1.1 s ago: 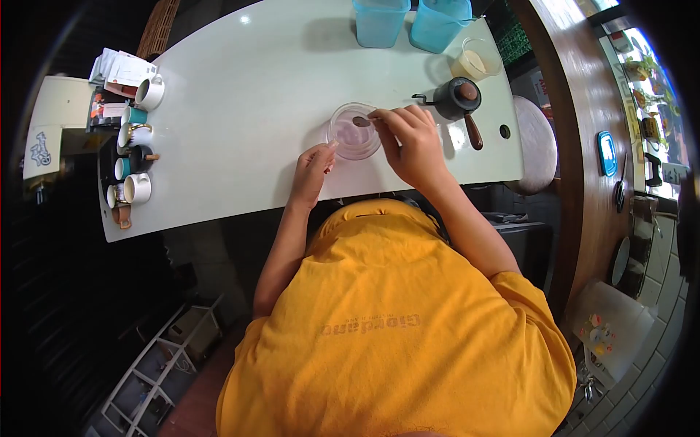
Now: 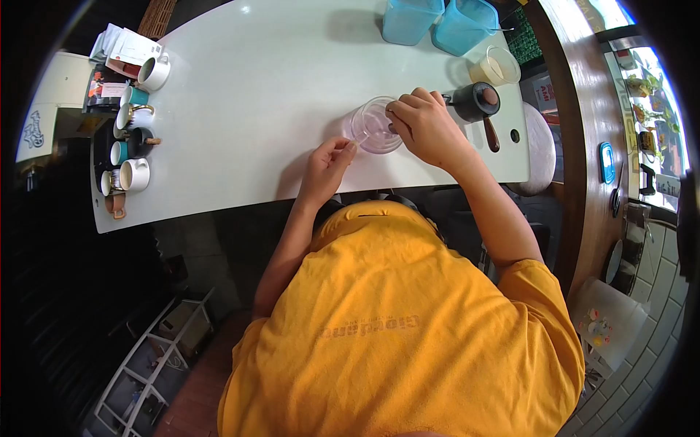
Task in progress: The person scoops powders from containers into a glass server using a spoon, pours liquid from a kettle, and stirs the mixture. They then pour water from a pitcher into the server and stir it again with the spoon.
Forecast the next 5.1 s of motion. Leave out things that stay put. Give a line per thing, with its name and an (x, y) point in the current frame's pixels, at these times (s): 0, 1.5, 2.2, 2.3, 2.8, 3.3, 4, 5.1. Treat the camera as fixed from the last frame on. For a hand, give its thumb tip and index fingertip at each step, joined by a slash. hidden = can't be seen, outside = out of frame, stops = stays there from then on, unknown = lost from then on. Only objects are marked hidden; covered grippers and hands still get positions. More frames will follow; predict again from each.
metal spoon: (390, 128) (375, 123) (376, 109) (376, 118) (377, 115) (389, 112) (432, 137) (453, 135)
left hand: (352, 149)/(354, 147) (358, 147)/(357, 146) (359, 144)/(362, 145) (359, 145)/(362, 146) (359, 144)/(363, 144) (360, 144)/(364, 147) (361, 144)/(363, 149) (373, 153)/(368, 156)
right hand: (395, 119)/(394, 115) (386, 117)/(382, 113) (390, 110)/(388, 105) (390, 114)/(388, 109) (388, 118)/(385, 111) (405, 122)/(401, 113) (458, 171)/(459, 161) (469, 159)/(471, 158)

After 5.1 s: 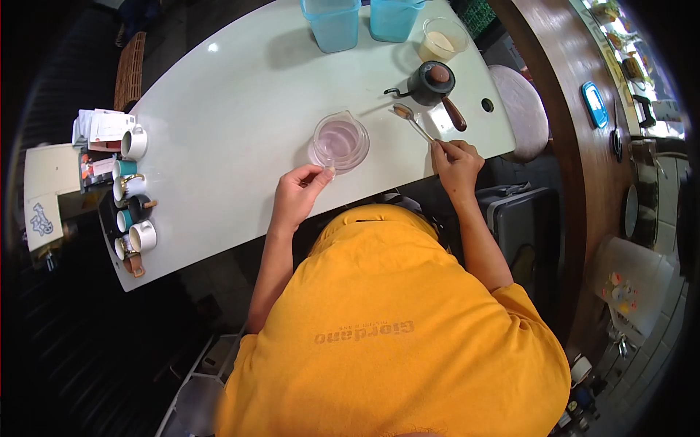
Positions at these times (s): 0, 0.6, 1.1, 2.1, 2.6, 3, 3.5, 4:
clear glass server: (339, 142) (355, 136) (350, 141) (358, 142) (343, 136) (296, 143) (269, 137) (270, 139)
left hand: (329, 172)/(328, 175) (364, 172)/(364, 172) (324, 210)/(323, 204) (231, 248)/(238, 240) (241, 245)/(247, 237) (242, 240)/(249, 231) (242, 242)/(247, 233) (241, 249)/(247, 240)
right hand: (437, 146)/(440, 144) (440, 147)/(443, 142) (375, 175)/(382, 154) (377, 143)/(386, 129) (353, 121)/(378, 103) (298, 121)/(301, 97) (276, 116)/(270, 92) (272, 113)/(262, 96)

